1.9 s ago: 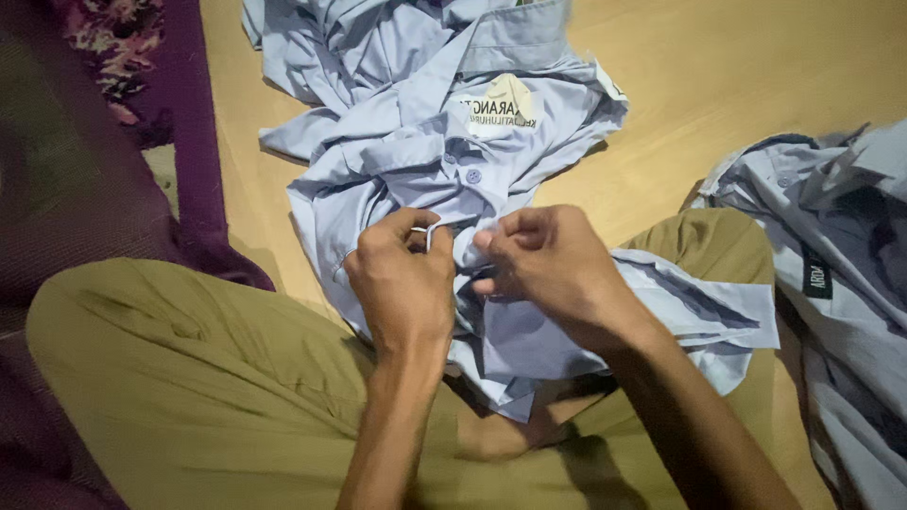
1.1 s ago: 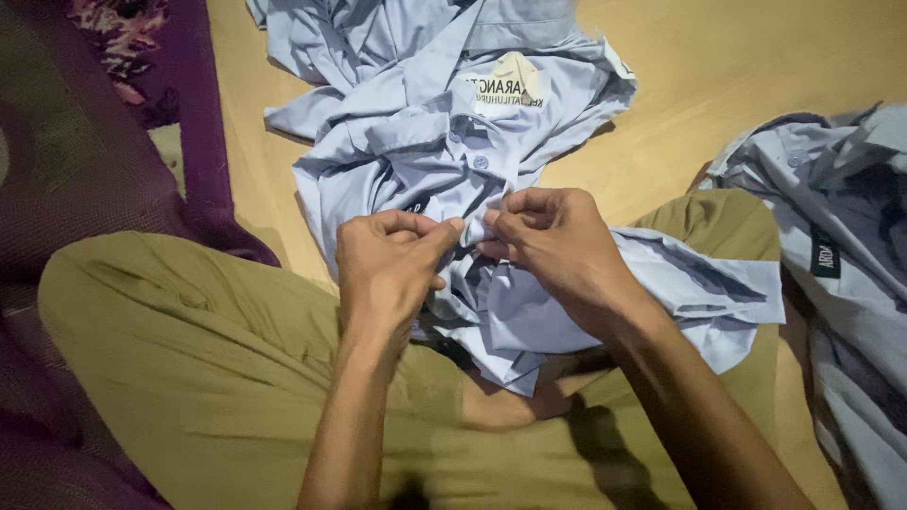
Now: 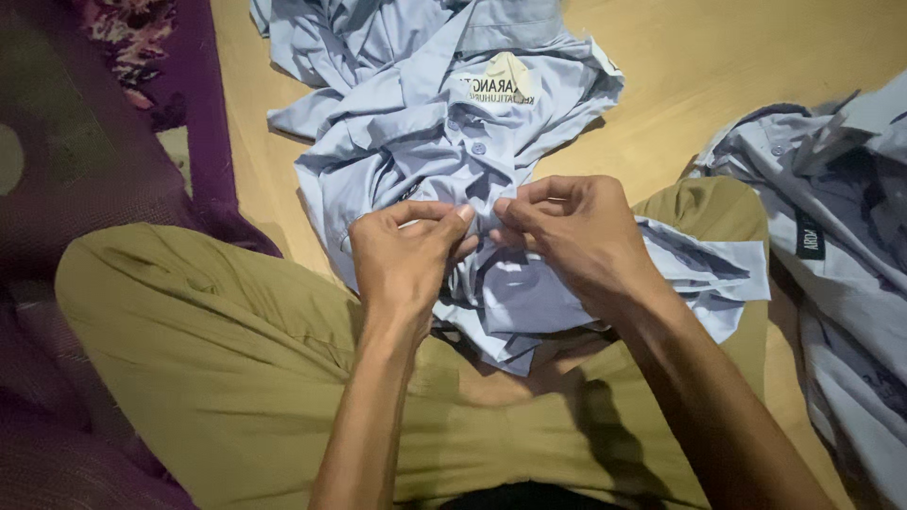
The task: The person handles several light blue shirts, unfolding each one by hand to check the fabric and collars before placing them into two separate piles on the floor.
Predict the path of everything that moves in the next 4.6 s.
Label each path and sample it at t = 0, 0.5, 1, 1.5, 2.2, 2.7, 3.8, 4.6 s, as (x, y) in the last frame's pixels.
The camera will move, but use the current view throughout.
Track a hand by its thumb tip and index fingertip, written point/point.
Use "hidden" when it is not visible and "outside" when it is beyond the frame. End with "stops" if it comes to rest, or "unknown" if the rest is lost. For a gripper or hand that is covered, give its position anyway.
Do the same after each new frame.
light blue button-up shirt: (472, 178) (473, 171) (469, 169) (469, 170) (471, 174) (472, 175) (465, 172) (460, 163)
left hand: (470, 212)/(456, 209) (478, 200)/(477, 197) (468, 197)/(474, 193) (467, 194)/(478, 191) (471, 199)/(478, 199) (469, 202)/(475, 203) (417, 187)/(405, 233) (453, 183)/(463, 206)
right hand: (495, 205)/(501, 204) (492, 195)/(491, 208) (490, 192)/(478, 192) (467, 191)/(473, 195) (491, 195)/(486, 205) (479, 212)/(478, 203) (531, 128)/(525, 143) (458, 181)/(479, 203)

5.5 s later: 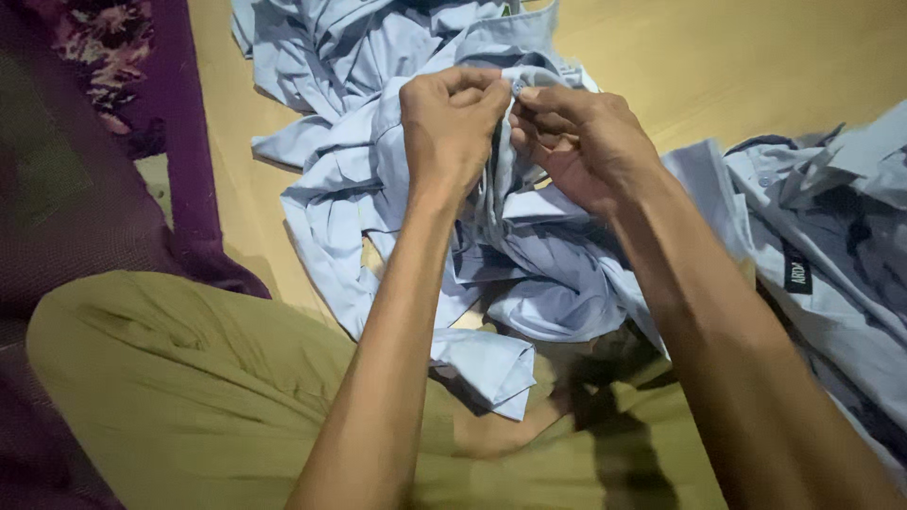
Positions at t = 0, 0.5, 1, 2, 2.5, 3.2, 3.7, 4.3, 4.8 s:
left hand: (503, 85)/(509, 88) (493, 132)/(499, 87) (504, 194)/(487, 177) (465, 218)/(464, 203) (489, 224)/(487, 219) (517, 223)/(513, 220) (521, 218)/(519, 218) (515, 215)/(522, 217) (512, 219)/(521, 220)
right hand: (522, 94)/(521, 100) (499, 161)/(518, 68) (547, 161)/(571, 127) (539, 123)/(558, 121) (494, 203)/(503, 206) (538, 217)/(542, 218) (542, 206)/(538, 217) (535, 217)/(533, 220) (543, 218)/(533, 219)

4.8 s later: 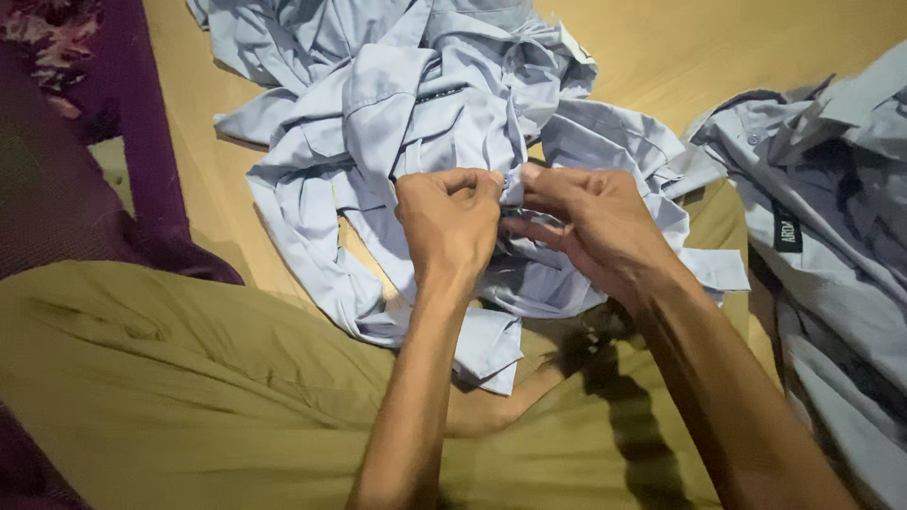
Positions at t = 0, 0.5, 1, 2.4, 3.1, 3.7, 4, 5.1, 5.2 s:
left hand: (491, 181)/(501, 183) (491, 181)/(505, 186) (490, 189)/(503, 191) (485, 190)/(497, 193) (476, 174)/(484, 192) (485, 175)/(489, 193) (481, 175)/(487, 179) (482, 140)/(490, 121) (457, 158)/(456, 143)
right hand: (524, 178)/(514, 181) (512, 187)/(505, 176) (522, 174)/(516, 189) (501, 197)/(506, 191) (492, 200)/(496, 198) (500, 188)/(503, 192) (497, 179)/(501, 180) (510, 197)/(519, 175) (519, 201)/(522, 188)

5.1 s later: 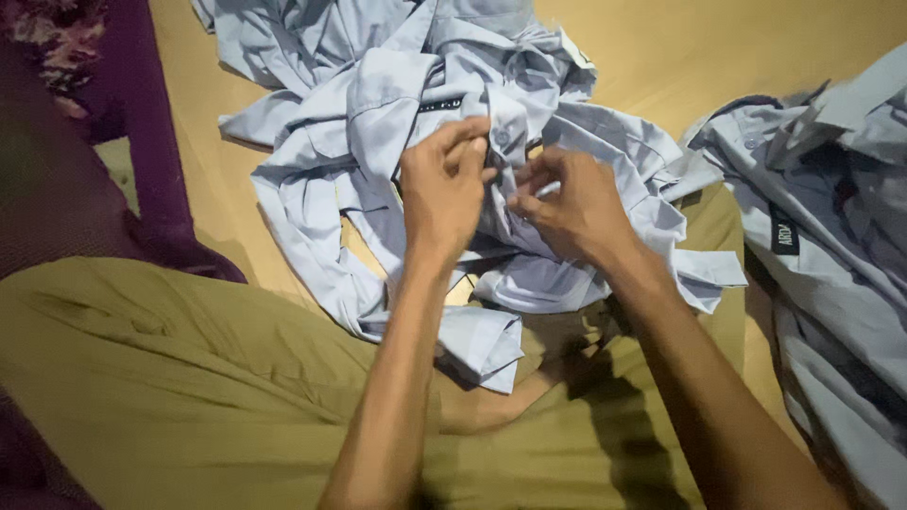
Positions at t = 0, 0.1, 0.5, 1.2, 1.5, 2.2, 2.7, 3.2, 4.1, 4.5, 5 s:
light blue button-up shirt: (482, 164) (476, 165) (470, 167) (454, 168) (452, 174) (453, 175) (450, 184) stops
left hand: (483, 143)/(491, 125) (459, 160)/(458, 146) (499, 229)/(468, 228) (483, 177)/(435, 174) (467, 218)/(455, 196) (450, 223)/(435, 192) (462, 220)/(457, 222) (487, 237)/(478, 237) (495, 241)/(500, 239) (491, 238)/(494, 239) (484, 239)/(493, 234)
right hand: (511, 199)/(519, 178) (519, 204)/(522, 191) (510, 227)/(523, 198) (488, 220)/(508, 168) (550, 252)/(531, 196) (535, 238)/(548, 226) (503, 223)/(511, 222) (506, 226)/(510, 232) (512, 233)/(517, 244) (511, 235)/(511, 239) (495, 244)/(502, 241)

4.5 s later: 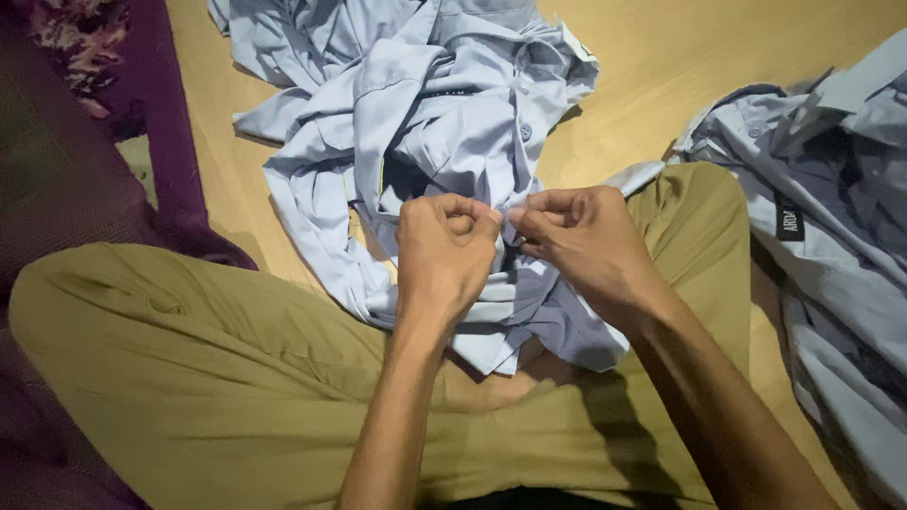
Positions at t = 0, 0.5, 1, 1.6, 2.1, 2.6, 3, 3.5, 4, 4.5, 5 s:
light blue button-up shirt: (453, 167) (454, 168) (452, 167) (449, 160) (451, 162) (451, 170) (452, 175) (469, 189) (469, 191) (474, 192) (465, 198)
left hand: (493, 218)/(497, 220) (486, 220)/(496, 216) (480, 205)/(493, 218) (476, 205)/(488, 215) (486, 197)/(492, 186) (492, 207)/(481, 182) (494, 257)/(488, 255) (436, 173)/(441, 169) (484, 218)/(404, 180) (482, 233)/(453, 213) (438, 249)/(436, 231)
right hand: (513, 216)/(513, 222) (497, 224)/(504, 222) (494, 225)/(501, 222) (502, 211)/(503, 210) (506, 195)/(509, 198) (509, 235)/(509, 221) (547, 222)/(533, 214) (543, 293)/(567, 242) (537, 236)/(555, 215) (505, 259)/(519, 244) (547, 266)/(552, 260)

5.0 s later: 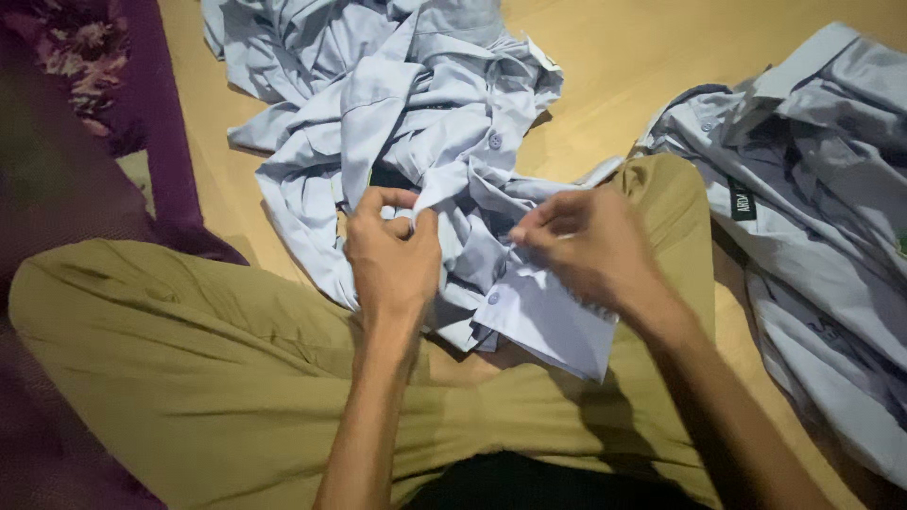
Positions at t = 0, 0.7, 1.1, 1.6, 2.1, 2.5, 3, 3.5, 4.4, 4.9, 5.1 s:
light blue button-up shirt: (442, 177) (451, 177) (447, 179) (444, 179) (448, 192) (450, 188) (441, 142) (447, 133) (446, 136) stops
left hand: (419, 223)/(416, 208) (442, 198)/(439, 207) (458, 228)/(426, 212) (460, 234)/(433, 225) (491, 281)/(482, 277) (491, 247)/(494, 256) (505, 186)/(508, 200) (499, 163)/(505, 181) (503, 185)/(507, 201) (491, 184)/(495, 202) (495, 190)/(502, 207)
right hand: (519, 237)/(524, 233) (633, 235)/(624, 197) (530, 222)/(533, 201) (518, 210)/(520, 205) (535, 265)/(529, 272) (521, 244)/(525, 257) (524, 183)/(528, 211) (524, 180)/(529, 196) (517, 181)/(520, 209) (522, 188)/(510, 196) (510, 199)/(512, 202)

